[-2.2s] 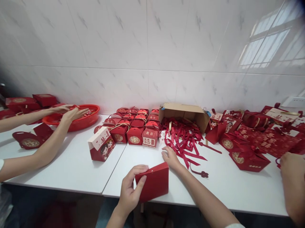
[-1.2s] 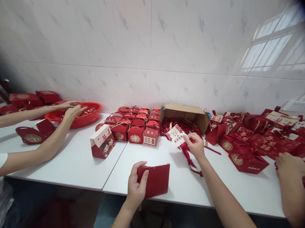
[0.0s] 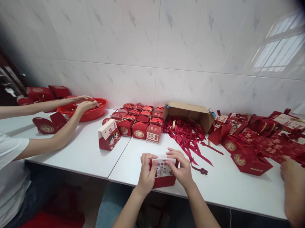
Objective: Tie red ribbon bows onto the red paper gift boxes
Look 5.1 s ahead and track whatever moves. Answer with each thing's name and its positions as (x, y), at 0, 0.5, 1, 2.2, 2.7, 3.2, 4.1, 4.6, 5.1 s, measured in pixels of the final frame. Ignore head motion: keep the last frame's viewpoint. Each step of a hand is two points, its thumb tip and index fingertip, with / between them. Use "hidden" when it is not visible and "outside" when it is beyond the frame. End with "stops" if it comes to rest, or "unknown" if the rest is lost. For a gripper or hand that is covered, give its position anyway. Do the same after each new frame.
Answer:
red triangular paper gift box: (163, 177) (164, 176) (165, 176) (159, 168) (158, 168) (158, 168) (177, 189) (173, 190) (171, 197)
white printed folding card: (163, 167) (164, 166) (165, 167) (157, 164) (157, 164) (157, 164) (177, 183) (173, 185) (171, 190)
dark red ribbon strap: hidden hidden hidden hidden hidden hidden (183, 162) (175, 174) (174, 177)
left hand: (155, 161)/(157, 159) (157, 161)/(161, 159) (157, 161)/(161, 159) (152, 158)/(149, 160) unknown
right hand: (167, 161)/(167, 159) (168, 159)/(167, 158) (168, 159)/(169, 159) (199, 126)/(201, 125) (193, 129)/(194, 128) (193, 126)/(194, 125) (179, 160)/(176, 159) (172, 164)/(172, 164) (171, 166)/(172, 160)

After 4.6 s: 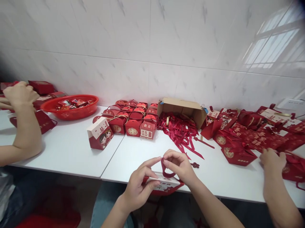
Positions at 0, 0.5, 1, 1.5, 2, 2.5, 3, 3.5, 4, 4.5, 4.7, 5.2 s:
red triangular paper gift box: (164, 188) (162, 194) (164, 197) (162, 194) (154, 169) (154, 169) (155, 169) (154, 169) (154, 172) (154, 171) (154, 171) (156, 173)
white printed folding card: (164, 183) (162, 188) (164, 191) (162, 188) (153, 163) (155, 162) (156, 160) (156, 162) (155, 163) (154, 164) (155, 165) (156, 168)
dark red ribbon strap: (166, 172) (165, 174) (165, 176) (162, 169) (187, 144) (161, 166) (157, 164) (151, 164) (147, 163) (145, 165) (144, 167) (141, 163)
left hand: (156, 180)/(155, 182) (154, 183)/(155, 183) (156, 184)/(156, 185) (156, 176)/(156, 177) (148, 156)/(147, 157) (151, 156)/(150, 155) (152, 156)/(151, 154) (154, 156)/(152, 155) (154, 158)/(152, 157) (151, 163)/(152, 159) (150, 165)/(152, 163) (141, 164)/(147, 161)
right hand: (164, 162)/(163, 162) (163, 164)/(163, 158) (163, 165)/(163, 165) (162, 159)/(162, 164) (185, 140)/(186, 139) (167, 164)/(162, 159) (166, 160)/(166, 156) (159, 160)/(160, 160) (159, 158)/(159, 158) (158, 159)/(158, 159) (158, 160)/(166, 153) (161, 162)/(168, 162)

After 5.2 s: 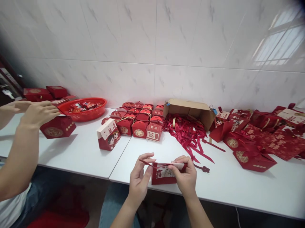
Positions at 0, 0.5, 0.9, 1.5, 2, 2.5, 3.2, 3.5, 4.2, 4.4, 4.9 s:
red triangular paper gift box: (165, 175) (168, 180) (169, 183) (172, 180) (169, 176) (172, 175) (182, 178) (181, 181) (169, 188) (173, 188) (202, 182)
white printed folding card: (165, 170) (167, 180) (169, 184) (174, 180) (172, 178) (176, 177) (187, 177) (185, 179) (172, 184) (175, 183) (208, 176)
dark red ribbon strap: (150, 165) (152, 175) (155, 185) (161, 194) (160, 186) (159, 183) (166, 175) (166, 174) (164, 175) (164, 172) (195, 164)
left hand: (150, 166)/(155, 162) (147, 172)/(154, 168) (157, 180)/(164, 177) (162, 198)/(169, 188) (165, 193)/(173, 184) (166, 189)/(169, 185) (168, 177)/(171, 177) (168, 177)/(172, 180) (168, 177)/(171, 177) (168, 174)/(169, 174) (149, 166)/(148, 160)
right hand: (170, 164)/(177, 165) (165, 186)/(175, 183) (165, 191)/(175, 186) (167, 191)/(179, 189) (167, 191)/(178, 191) (169, 189)/(178, 190) (171, 182)/(183, 184) (171, 181)/(181, 185) (171, 179)/(182, 187) (171, 177)/(179, 180) (201, 189)/(204, 179)

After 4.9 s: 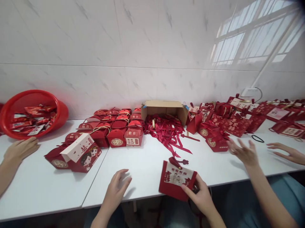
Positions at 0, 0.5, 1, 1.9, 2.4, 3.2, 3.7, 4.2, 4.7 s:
red triangular paper gift box: (176, 182) (211, 167) (210, 142) stops
white printed folding card: (178, 175) (215, 162) (212, 135) stops
dark red ribbon strap: (175, 163) (216, 148) (220, 131) hidden hidden hidden hidden hidden hidden
red and cream gift box with cartoon couple: (82, 153) (82, 153) (82, 153) (82, 156) (94, 161) (140, 167) (152, 178) (151, 175) (148, 169)
left hand: (130, 178)/(129, 173) (132, 180)/(131, 177) (131, 179)/(129, 172) (79, 156)/(61, 154) (83, 154)/(53, 152) (133, 163)/(133, 163) (146, 174)/(147, 173) (145, 172)/(148, 170) unknown
right hand: (183, 186)/(184, 174) (212, 172)/(221, 168) (214, 158)/(228, 155) (201, 166)/(201, 163) (200, 165)/(200, 163) (200, 164)/(200, 162) (162, 171)/(166, 153) (160, 132)/(160, 136) (166, 115)/(168, 113)

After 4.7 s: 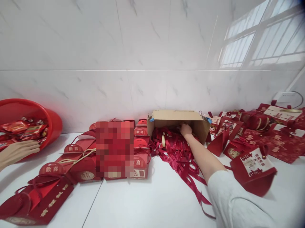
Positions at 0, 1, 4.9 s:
right hand: (179, 127)/(181, 125) outside outside

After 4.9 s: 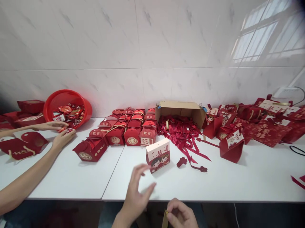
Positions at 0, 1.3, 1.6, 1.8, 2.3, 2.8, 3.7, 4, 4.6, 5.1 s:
red and cream gift box with cartoon couple: (158, 156) (170, 185) (171, 187) (171, 188) (172, 189) (174, 192) (175, 205) stops
gold ribbon strap: (165, 219) (171, 186) (172, 189) (175, 190) hidden hidden (160, 200) (159, 212) (159, 211) (159, 215)
left hand: (153, 181)/(150, 169) (167, 175)/(170, 176) (167, 178)/(171, 180) (167, 180)/(171, 181) (173, 191)/(165, 180) (161, 197)/(160, 185) (155, 195)/(161, 191) (163, 206)/(167, 203) (162, 205)/(170, 198) (163, 209)/(173, 210)
right hand: (168, 214)/(167, 214) (174, 176)/(172, 177) (176, 179)/(172, 184) (176, 180)/(172, 184) (174, 184)/(179, 182) (182, 196)/(190, 197) (178, 213)/(185, 214) (178, 213)/(184, 214) (176, 212)/(181, 211) (176, 211)/(181, 210)

